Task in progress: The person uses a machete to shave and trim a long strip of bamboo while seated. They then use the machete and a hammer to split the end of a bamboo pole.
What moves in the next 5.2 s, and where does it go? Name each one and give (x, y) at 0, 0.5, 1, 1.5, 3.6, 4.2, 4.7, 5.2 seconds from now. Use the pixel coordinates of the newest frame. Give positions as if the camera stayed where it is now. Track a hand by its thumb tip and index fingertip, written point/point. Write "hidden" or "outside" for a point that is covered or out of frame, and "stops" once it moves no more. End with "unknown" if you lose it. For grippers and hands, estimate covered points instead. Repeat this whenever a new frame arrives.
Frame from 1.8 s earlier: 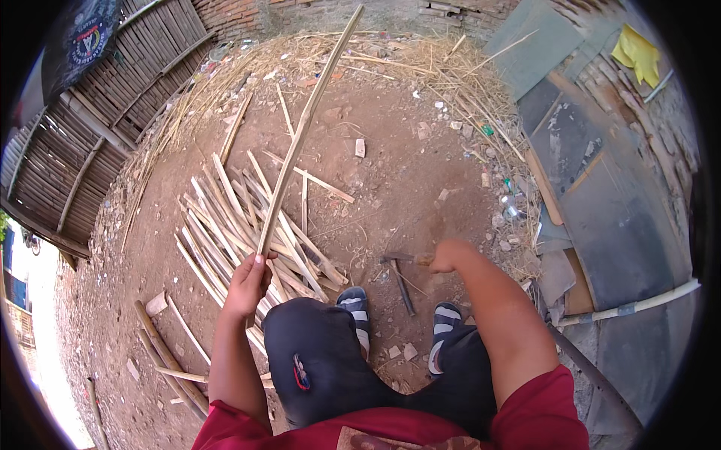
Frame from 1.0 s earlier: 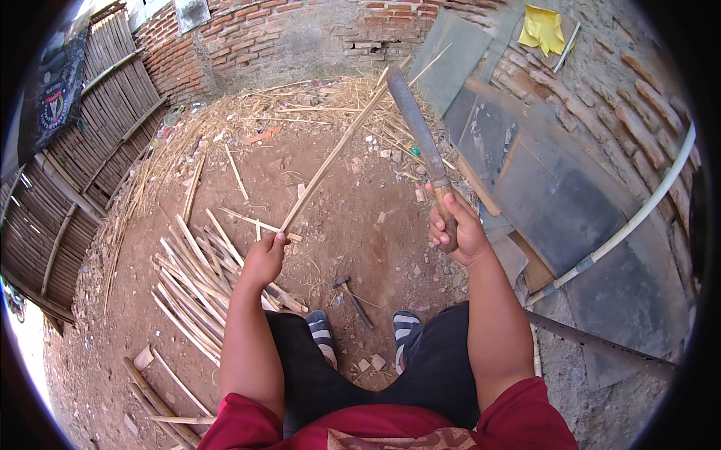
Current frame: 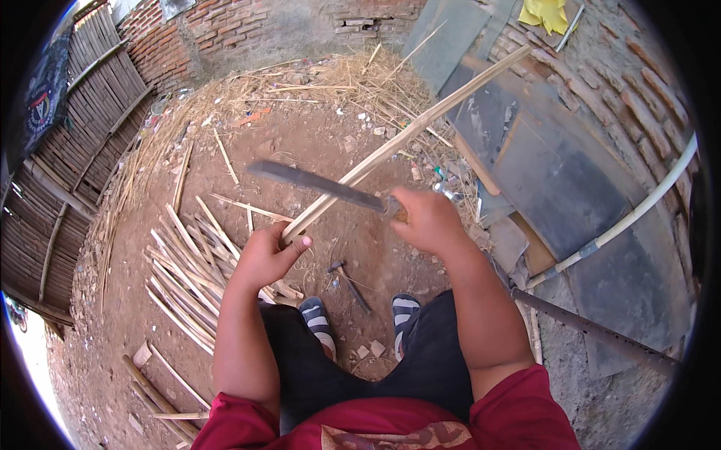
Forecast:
long pale bamboo strip: (397, 142) (396, 148) (389, 158) (390, 157) (392, 161) (381, 161) stops
machete with wooden handle: (332, 189) (344, 176) (382, 148) (399, 131) (327, 218) (393, 152) (447, 135) (430, 131)
left hand: (309, 238)/(291, 240) (311, 240)/(289, 238) (297, 234)/(278, 228) (300, 249)/(278, 240) (307, 237)/(281, 239) (301, 238)/(277, 240) stops
right hand: (395, 217)/(396, 196) (398, 215)/(398, 191) (414, 199)/(419, 181) (426, 191)/(430, 173) (396, 221)/(401, 204) (415, 202)/(422, 190) (438, 187)/(446, 184) (432, 191)/(436, 186)

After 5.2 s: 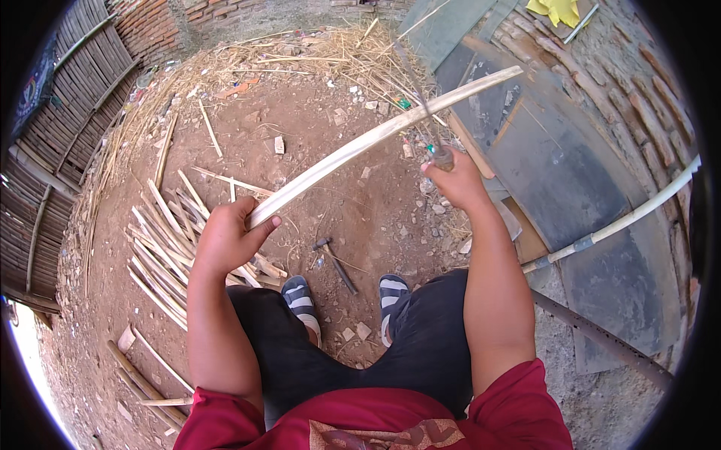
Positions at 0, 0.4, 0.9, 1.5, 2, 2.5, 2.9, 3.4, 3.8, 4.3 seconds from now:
long pale bamboo strip: (372, 137) (367, 135) (364, 134) (360, 129) (362, 135) (372, 135) (361, 124) (381, 152) (360, 163) (331, 179)
machete with wooden handle: (424, 106) (412, 104) (408, 103) (431, 97) (432, 100) (449, 98) (412, 95) (469, 102) (453, 107) (320, 179)
left hand: (276, 220)/(252, 225) (277, 228)/(254, 233) (277, 225)/(255, 231) (269, 220)/(244, 224) (269, 221)/(246, 225) (268, 225)/(246, 228) (270, 221)/(247, 226) (279, 229)/(255, 227) (296, 216)/(284, 189) (278, 218)/(259, 216)
right hand: (423, 168)/(427, 163) (422, 167)/(427, 158) (414, 172)/(421, 165) (423, 166)/(429, 157) (420, 164)/(428, 161) (433, 159)/(440, 156) (418, 166)/(426, 163) (429, 147)/(427, 142) (409, 145)/(407, 140) (382, 192)/(390, 177)

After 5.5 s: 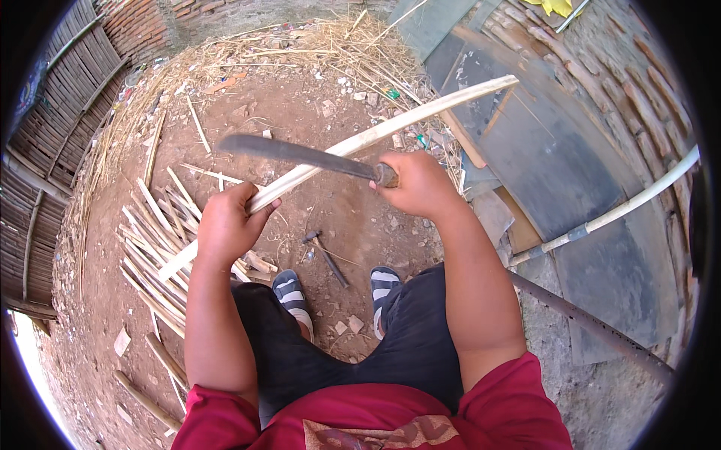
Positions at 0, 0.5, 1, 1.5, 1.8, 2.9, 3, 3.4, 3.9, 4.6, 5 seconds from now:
long pale bamboo strip: (329, 155) (330, 147) (321, 157) (342, 154) (321, 140) (328, 151) (335, 147) (328, 132) (323, 154) stops
machete with wooden handle: (313, 157) (309, 172) (313, 171) (319, 166) (379, 113) (355, 123) (303, 183) (346, 123) (349, 127) (314, 161) (314, 160)
left hand: (274, 203)/(253, 204) (266, 200)/(249, 202) (255, 205)/(239, 203) (266, 213)/(245, 221) (264, 210)/(241, 216) (263, 204)/(242, 205) (264, 206)/(244, 208) (259, 196)/(242, 201) (264, 201)/(246, 203) stops
right hand: (379, 182)/(391, 173) (380, 190)/(387, 175) (376, 193)/(387, 180) (383, 190)/(390, 175) (412, 168)/(424, 157) (395, 177)/(402, 160) (377, 193)/(382, 174) (395, 173)/(404, 164) (393, 178)/(400, 165) (384, 186)/(389, 172) (379, 187)/(390, 178)

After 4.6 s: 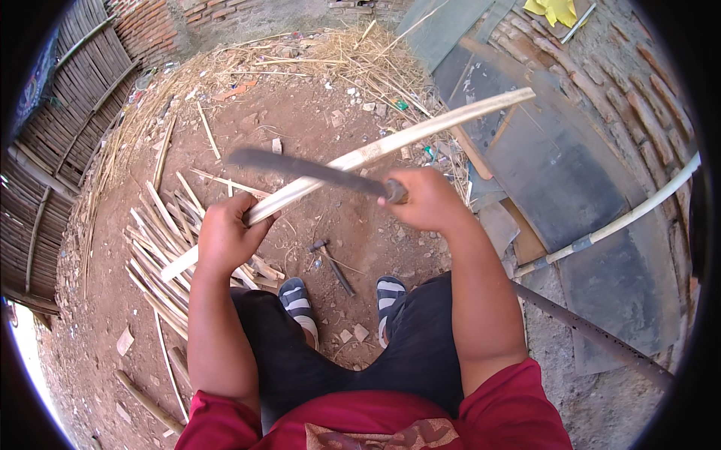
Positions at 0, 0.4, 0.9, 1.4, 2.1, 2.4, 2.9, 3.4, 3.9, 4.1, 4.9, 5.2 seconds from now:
long pale bamboo strip: (335, 169) (332, 167) (330, 170) (338, 151) (330, 164) (336, 178) (342, 162) (339, 168) (322, 180) (331, 171) (307, 194) (305, 176)
machete with wooden handle: (321, 172) (321, 172) (340, 154) (314, 174) (372, 123) (323, 170) (312, 173) (494, 107) (441, 96) (322, 156) (326, 168) (381, 124)
left hand: (272, 211)/(257, 210) (272, 213)/(257, 213) (278, 215)/(256, 214) (279, 212)/(256, 218) (284, 215)/(261, 218) (282, 222)/(263, 222) (275, 217)/(255, 224) (270, 217)/(250, 216) (285, 212)/(270, 209) (284, 211)/(268, 215) (282, 212)/(268, 213) (275, 206)/(259, 212)
right hand: (389, 197)/(394, 184) (384, 198)/(395, 189) (389, 197)/(403, 191) (380, 201)/(387, 187) (392, 184)/(403, 175) (380, 202)/(386, 190) (385, 195)/(390, 183) (440, 144)/(433, 133) (413, 157)/(420, 150) (376, 194)/(391, 184) (378, 199)/(389, 193) (389, 184)/(406, 185)

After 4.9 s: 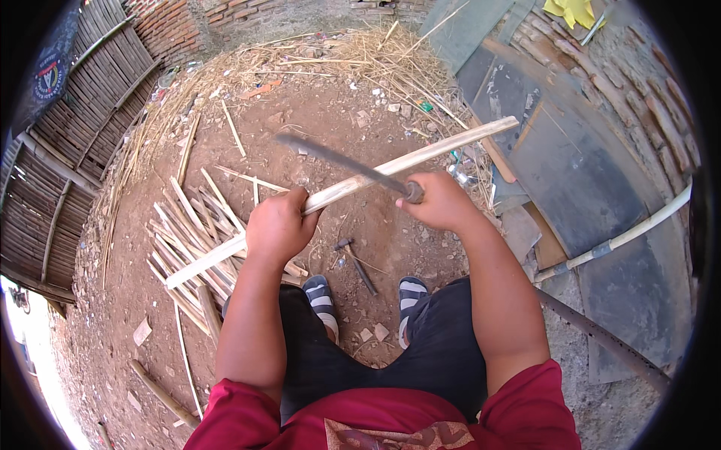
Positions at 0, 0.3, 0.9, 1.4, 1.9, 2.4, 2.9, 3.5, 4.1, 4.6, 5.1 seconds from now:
long pale bamboo strip: (336, 191) (334, 174) (341, 166) (341, 176) (330, 175) (333, 190) (352, 171) (344, 178) (332, 180) (341, 187) (343, 175)
machete with wooden handle: (355, 166) (409, 124) (386, 135) (383, 135) (405, 121) (385, 141) (335, 176) (342, 165) (391, 129) (416, 123) (381, 136)
right hand: (406, 198)/(416, 192) (417, 183)/(433, 185) (411, 192)/(426, 188) (414, 190)/(424, 175) (421, 174)/(426, 165) (410, 189)/(419, 183) (394, 207)/(400, 199) (397, 198)/(400, 192) (407, 189)/(414, 184) (425, 180)/(435, 173) (411, 189)/(420, 175)

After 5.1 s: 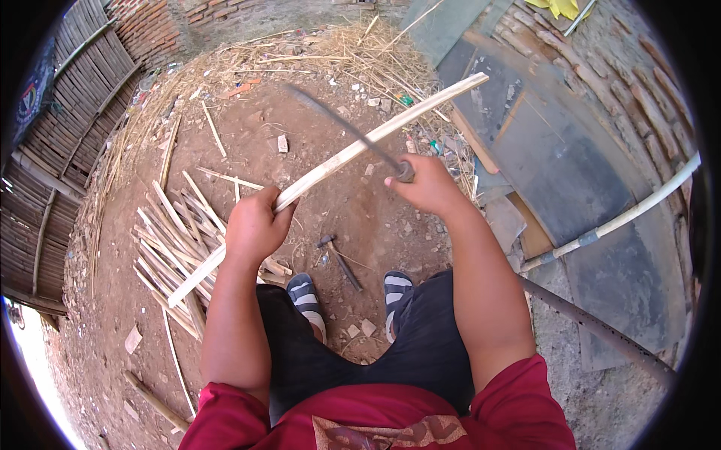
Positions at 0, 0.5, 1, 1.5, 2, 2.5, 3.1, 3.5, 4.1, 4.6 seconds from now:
long pale bamboo strip: (318, 173) (317, 172) (317, 187) (317, 190) (315, 190) (315, 185) (322, 185) (315, 182) (314, 188) (314, 179)
machete with wooden handle: (355, 132) (321, 168) (314, 185) (316, 189) (325, 184) (326, 182) (317, 194) (362, 143) (330, 179) (332, 169)
right hand: (388, 184)/(396, 170) (377, 193)/(386, 183) (375, 202)/(383, 189) (374, 209)/(382, 192) (381, 208)/(387, 189) (380, 209)/(387, 187) (382, 208)/(388, 191) (396, 193)/(403, 177) (381, 205)/(389, 190) (382, 205)/(388, 187)

